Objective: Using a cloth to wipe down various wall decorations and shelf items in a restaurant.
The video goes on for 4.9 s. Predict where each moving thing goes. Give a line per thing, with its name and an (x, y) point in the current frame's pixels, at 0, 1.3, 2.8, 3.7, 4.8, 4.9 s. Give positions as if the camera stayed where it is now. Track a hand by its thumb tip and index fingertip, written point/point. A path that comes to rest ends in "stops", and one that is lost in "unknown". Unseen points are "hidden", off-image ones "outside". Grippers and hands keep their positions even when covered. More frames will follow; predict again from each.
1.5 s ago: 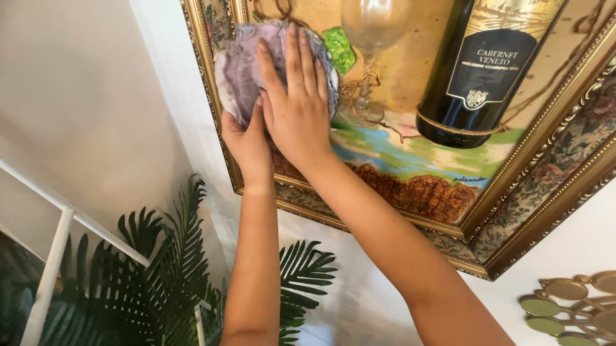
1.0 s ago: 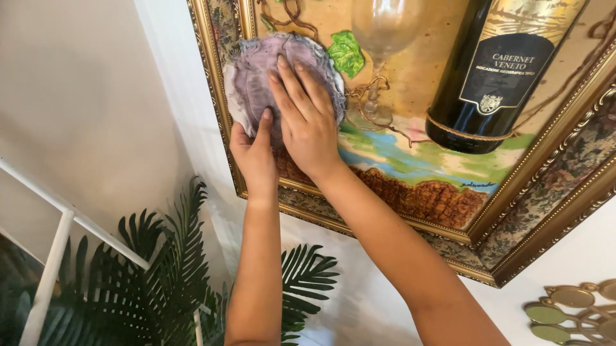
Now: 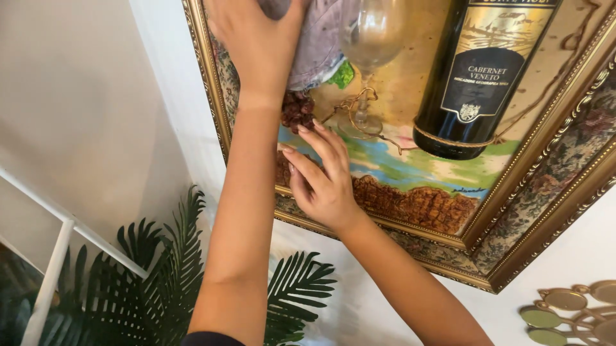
round mauve cleaning cloth: (310, 38) (271, 167) outside (499, 208) (351, 229) (333, 221)
left hand: outside (246, 163)/(246, 143) (402, 276)/(404, 252) (399, 280)/(403, 256) (311, 229)/(313, 223) (311, 230)/(313, 218)
right hand: (298, 166)/(289, 149) (266, 204)/(273, 149) outside (467, 231)/(471, 204) (342, 250)/(335, 229) (322, 241)/(316, 219)

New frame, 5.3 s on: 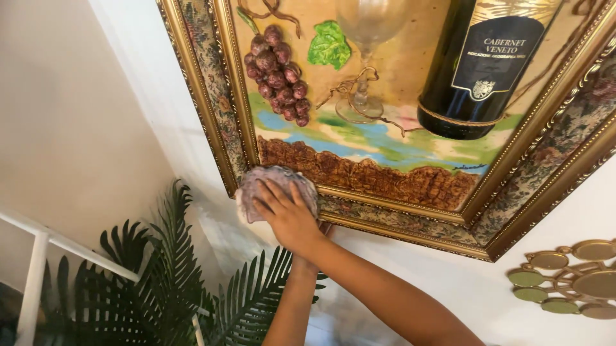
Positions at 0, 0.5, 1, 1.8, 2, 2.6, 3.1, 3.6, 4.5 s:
round mauve cleaning cloth: (276, 200) (327, 241) (483, 297) (601, 285) (539, 290) (542, 296) (587, 319) (564, 275) (599, 310)
left hand: (295, 223)/(308, 208) (334, 240)/(322, 226) (444, 315)/(453, 297) (513, 345)/(519, 345) (497, 334)/(501, 334) (492, 343)/(497, 344) (484, 342)/(487, 343) (468, 340)/(473, 343) (494, 323)/(499, 324)
right hand: (273, 217)/(258, 199) (338, 264)/(319, 246) (480, 339)/(474, 301) (563, 299)/(588, 278) (517, 308)/(526, 283) (519, 304)/(535, 287) (547, 325)/(564, 305) (531, 283)/(552, 265) (578, 309)/(615, 296)

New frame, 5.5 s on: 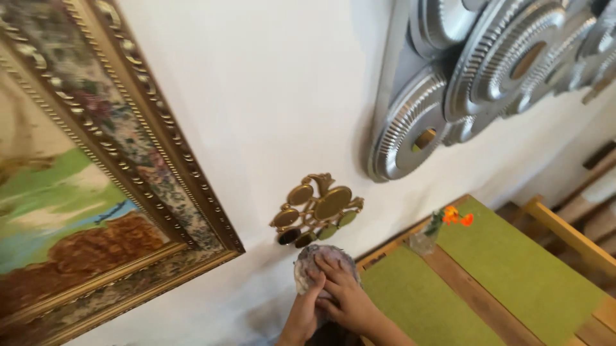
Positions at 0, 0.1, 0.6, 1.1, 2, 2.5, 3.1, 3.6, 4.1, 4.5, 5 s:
round mauve cleaning cloth: (325, 272) (337, 281) outside outside hidden hidden hidden outside outside outside outside
left hand: (319, 275)/(324, 262) (328, 283)/(339, 273) (396, 341)/(411, 345) outside unknown
right hand: (322, 299)/(310, 270) (330, 309)/(322, 276) outside/(410, 345) outside unknown

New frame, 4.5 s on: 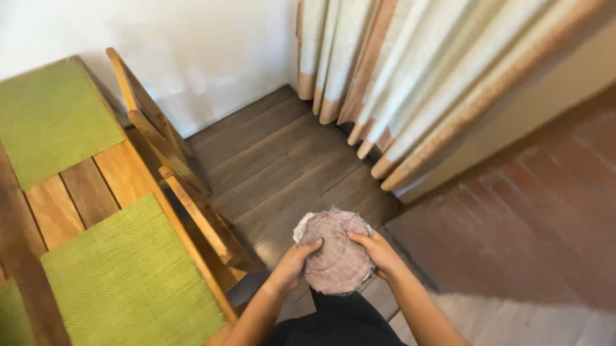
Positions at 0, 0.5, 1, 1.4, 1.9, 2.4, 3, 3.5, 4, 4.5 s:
round mauve cleaning cloth: (335, 251) (342, 174) (302, 94) (285, 47) outside outside outside outside outside outside
left hand: (320, 242)/(329, 237) (328, 165)/(332, 163) (286, 86)/(297, 88) (271, 33)/(282, 37) outside outside (225, 3)/(237, 14) outside outside outside
right hand: (352, 236)/(344, 232) (349, 158)/(340, 161) (307, 84)/(312, 59) (286, 50)/(282, 34) outside outside outside outside outside outside

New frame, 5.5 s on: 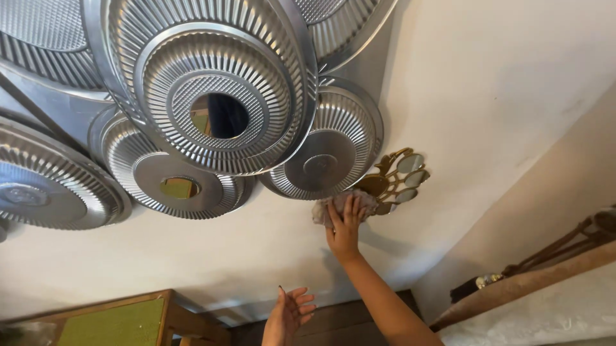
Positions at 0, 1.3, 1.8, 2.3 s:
round mauve cleaning cloth: (344, 209) (385, 218) (382, 213) (369, 232)
left hand: (279, 290)/(305, 291) (308, 279)/(333, 281) (299, 278)/(322, 282) (292, 283)/(317, 285)
right hand: (329, 220)/(332, 201) (372, 233)/(375, 218) (370, 228)/(384, 209) (356, 239)/(369, 220)

